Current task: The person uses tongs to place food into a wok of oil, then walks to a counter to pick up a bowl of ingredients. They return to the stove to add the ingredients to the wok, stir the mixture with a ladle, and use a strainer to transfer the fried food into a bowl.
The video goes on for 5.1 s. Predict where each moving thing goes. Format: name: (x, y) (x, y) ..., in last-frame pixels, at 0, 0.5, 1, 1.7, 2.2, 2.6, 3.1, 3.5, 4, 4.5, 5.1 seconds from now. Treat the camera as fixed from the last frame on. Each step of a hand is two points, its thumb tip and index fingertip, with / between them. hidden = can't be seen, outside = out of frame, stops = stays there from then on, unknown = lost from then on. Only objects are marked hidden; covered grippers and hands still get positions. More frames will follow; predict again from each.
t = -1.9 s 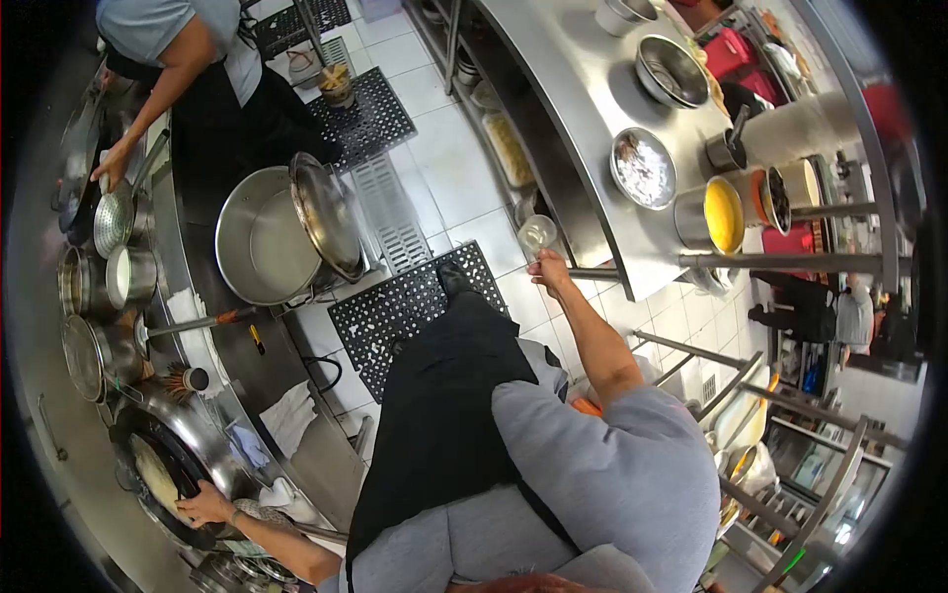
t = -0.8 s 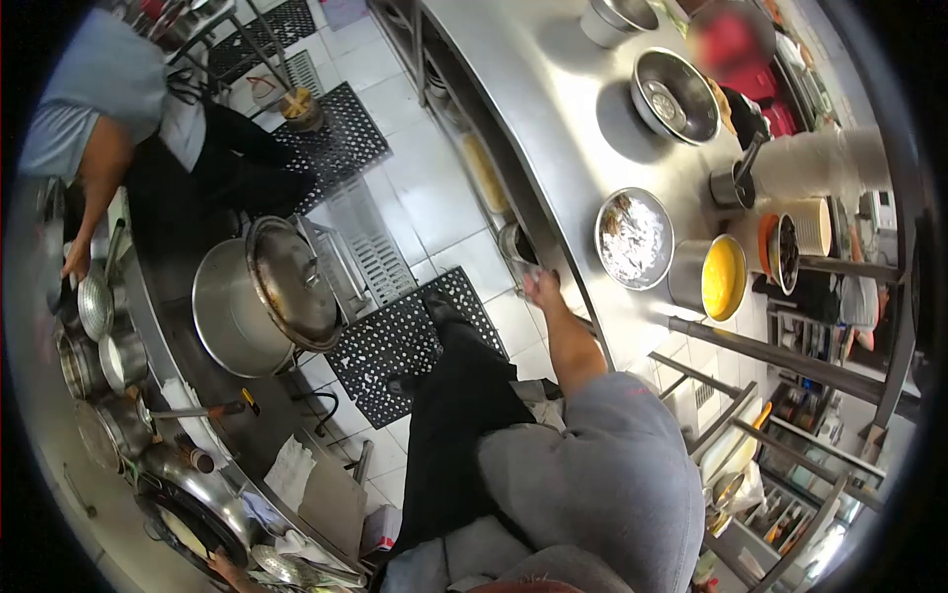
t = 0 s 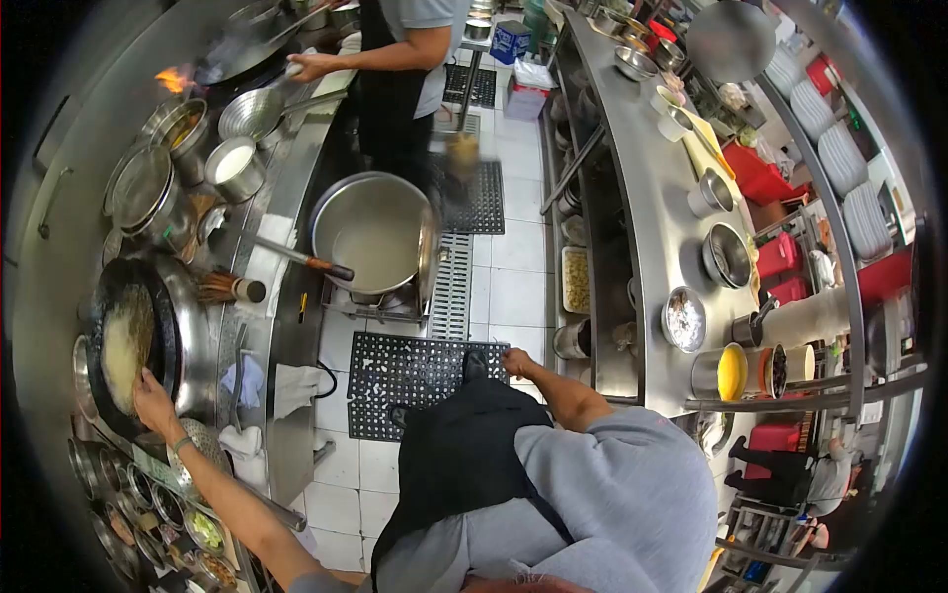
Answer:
mesh strainer with green-banded handle: (141, 185) (141, 185) (141, 185) (141, 185) (141, 185) (141, 185) (141, 185) (141, 185) (97, 264) (127, 317) (129, 323)
right hand: (498, 358)/(498, 357) (457, 373)/(462, 370) (441, 375)/(444, 369) (438, 370)/(440, 366) (404, 341)/(406, 342) (406, 343)/(409, 340) (337, 361)/(337, 362) (173, 227)/(169, 243) (153, 286)/(152, 286) (155, 311)/(156, 314) (158, 309)/(159, 314)

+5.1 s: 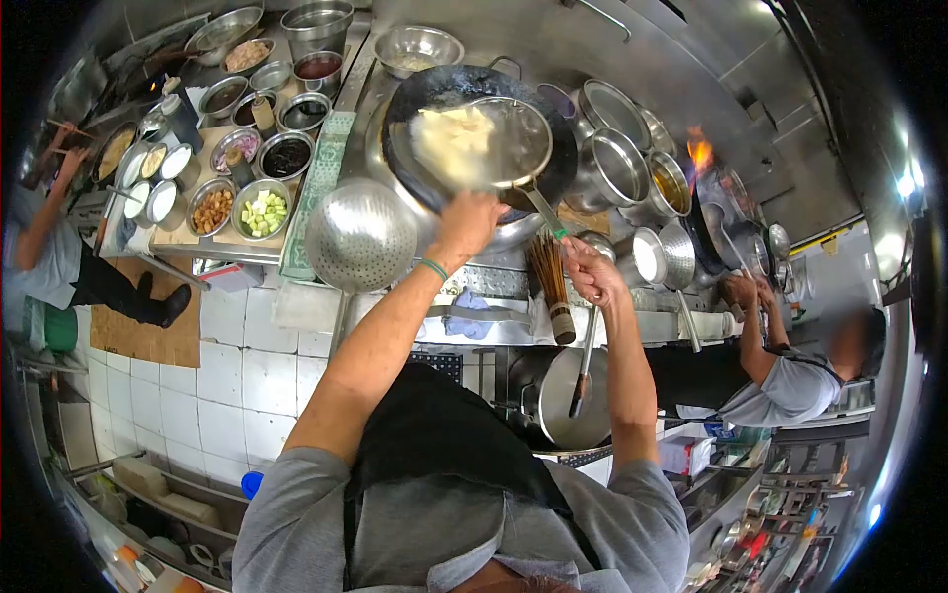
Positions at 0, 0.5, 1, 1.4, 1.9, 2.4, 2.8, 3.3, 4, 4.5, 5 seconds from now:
mesh strainer with green-banded handle: (504, 142) (532, 141) (588, 105) (536, 106) (541, 114) (560, 125) (568, 110) (554, 136) (486, 143) (524, 140) (517, 117)
left hand: (505, 210)/(489, 213) (507, 210)/(489, 213) (506, 210)/(489, 212) (506, 210)/(492, 212) (490, 224)/(494, 199) (666, 582)/(665, 587) outside outside outside (596, 441)/(587, 474) (404, 372)/(419, 376)
right hand: (572, 245)/(564, 242) (576, 256)/(571, 250) (591, 249)/(593, 236) (562, 257)/(566, 242) (559, 263)/(561, 248) (557, 249)/(560, 234) (566, 245)/(570, 229) (561, 248)/(558, 237) (564, 254)/(551, 239) (555, 268)/(551, 258) (540, 274)/(545, 254)

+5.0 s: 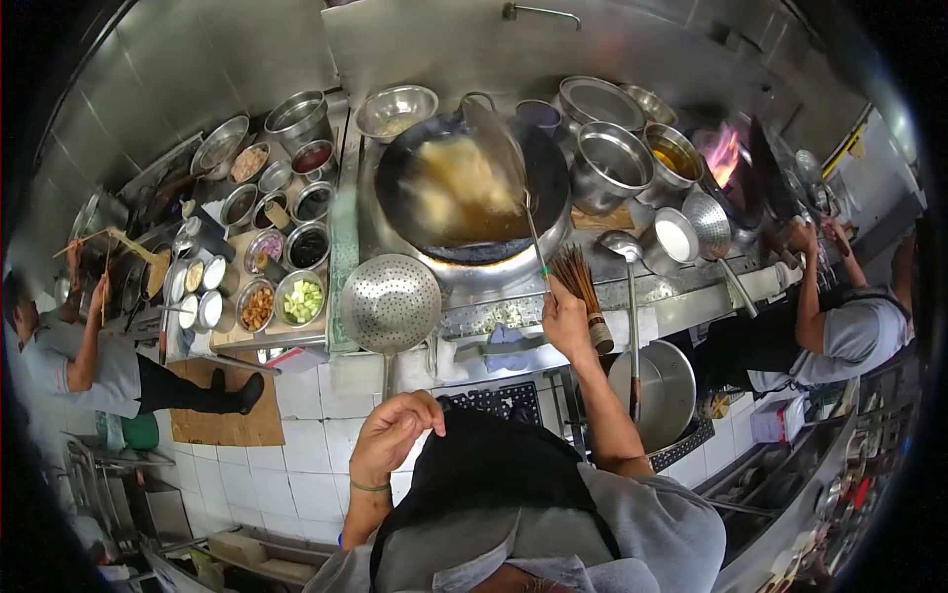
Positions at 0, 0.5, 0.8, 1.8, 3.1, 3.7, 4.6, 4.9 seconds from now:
mesh strainer with green-banded handle: (495, 148) (531, 119) (562, 135) (536, 179) (527, 149) (492, 179) (496, 123) (507, 152)
left hand: (411, 418)/(429, 420) (477, 449)/(484, 446) (481, 471)/(484, 468) (447, 431)/(451, 432) (448, 434)/(452, 430) (463, 422)/(465, 417) (425, 492)/(425, 495) (422, 503)/(427, 500)
right hand: (550, 296)/(550, 275) (573, 281)/(572, 262) (580, 275)/(580, 257) (521, 332)/(532, 305) (547, 264)/(546, 253) (557, 263)/(551, 257) (568, 279)/(566, 260) (590, 285)/(588, 264)

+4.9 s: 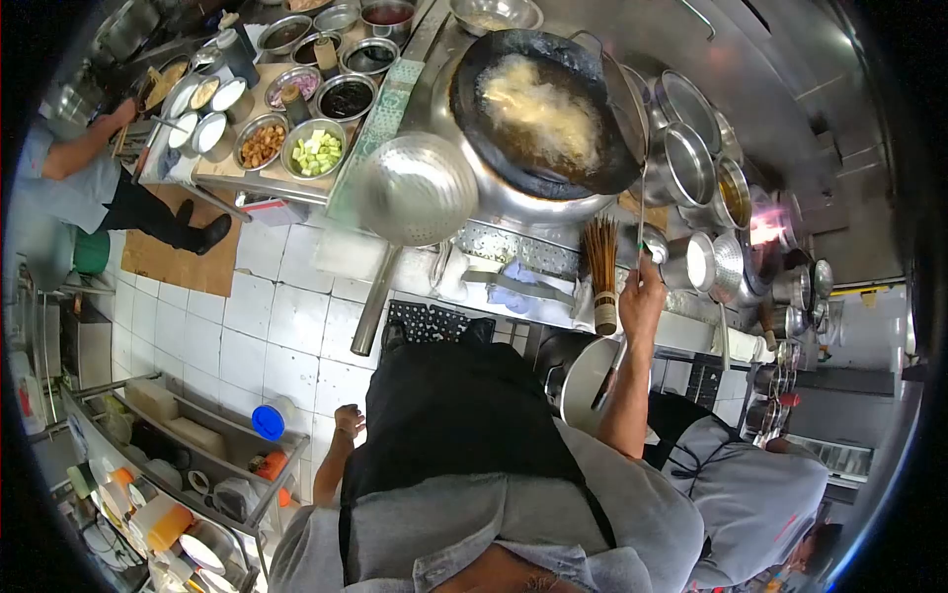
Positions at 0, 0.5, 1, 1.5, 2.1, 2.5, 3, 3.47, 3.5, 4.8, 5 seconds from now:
mesh strainer with green-banded handle: (624, 107) (627, 106) (588, 88) (591, 95) (653, 106) (658, 102) (664, 111) (697, 137) (698, 137) (697, 164) (697, 164)
large perforated steel skimmer: (416, 188) (416, 188) (416, 188) (394, 142) (549, 119) (528, 118) (518, 113) (526, 123) (527, 123) (512, 117) (506, 121)
left hand: (355, 406)/(361, 406) (350, 349)/(353, 346) (340, 312)/(344, 312) (382, 291)/(383, 273) (486, 143)/(494, 113) (454, 142)/(473, 108) (443, 143)/(456, 111) (450, 161)/(463, 125) (448, 160)/(463, 124) (410, 141)/(423, 110) (404, 136)/(417, 107)
right hand: (637, 270)/(643, 250) (613, 255)/(617, 237) (595, 244)/(602, 223) (593, 251)/(603, 232) (623, 266)/(630, 248) (628, 266)/(636, 247) (630, 268)/(636, 251) (653, 273)/(658, 256) (654, 273)/(658, 256) (647, 318)/(635, 303) (652, 336)/(641, 316)

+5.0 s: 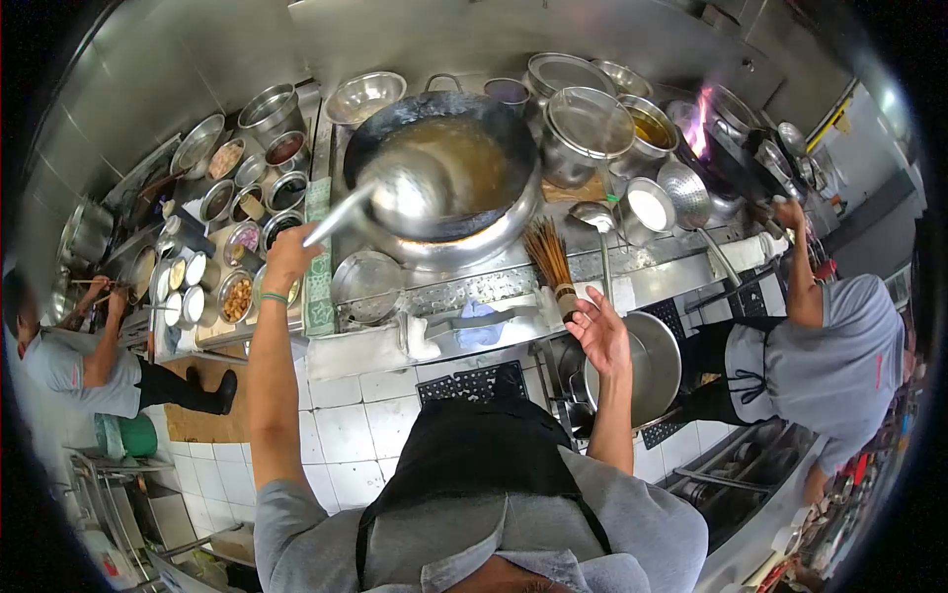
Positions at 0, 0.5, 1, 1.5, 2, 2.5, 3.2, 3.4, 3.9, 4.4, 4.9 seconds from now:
black wok: (441, 165) (441, 165) (442, 162) (443, 165) (463, 150) (440, 159) (428, 148) (446, 165) stops
shallow steel bowl of floured ingredients: hidden hidden hidden hidden outside outside outside (661, 592) (610, 443) (454, 458) (423, 476)
left hand: (318, 250)/(317, 223) (374, 227)/(368, 210) (457, 219)/(445, 229) (462, 217)/(449, 223) (451, 221)/(459, 217) (455, 214)/(444, 205) (438, 204)/(434, 194) (482, 265)/(482, 252) (572, 428)/(568, 426) (425, 486)/(423, 483) (399, 515)/(398, 513)
right hand: (606, 301)/(589, 289) (590, 315)/(577, 304) (554, 317)/(544, 306) (555, 349)/(548, 338) (567, 446)/(568, 435) (628, 554)/(628, 549) outside outside (621, 455)/(618, 438) (536, 412)/(537, 400) (567, 401)/(572, 390)

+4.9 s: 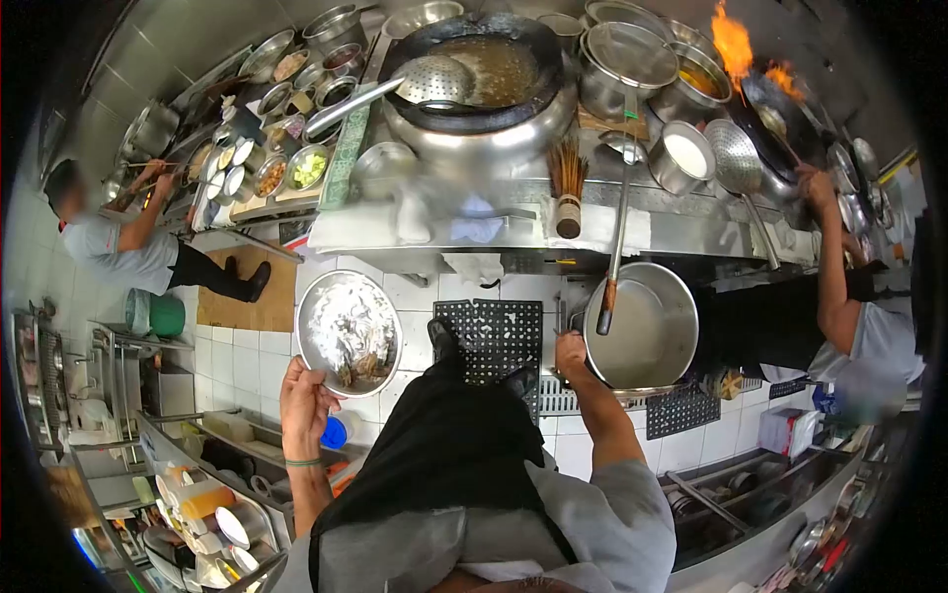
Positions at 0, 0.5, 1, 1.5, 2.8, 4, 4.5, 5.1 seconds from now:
shallow steel bowl of floured ingredients: (348, 332) (348, 225) (309, 179) (293, 173) (316, 167) (298, 152) (312, 130) (316, 142)
metal tongs: (561, 317) (541, 325) (420, 169) (355, 168) (469, 34) (347, 134) (377, 86) (495, 37)
flour-coated piece of food: hidden hidden hidden hidden hidden (318, 149) (337, 92) (473, 39)
left hand: (318, 371)/(316, 367) (328, 269)/(328, 265) (318, 224)/(313, 228) (303, 218)/(300, 223) (326, 212)/(323, 219) (310, 193)/(308, 197) (323, 172)/(322, 171) (324, 185)/(323, 189)
right hand: (564, 343)/(573, 333) (561, 338)/(564, 350) (425, 204)/(441, 195) (362, 170)/(384, 167) (476, 27)/(495, 23) (355, 128)/(372, 125) (405, 81)/(418, 77) (503, 36)/(526, 38)

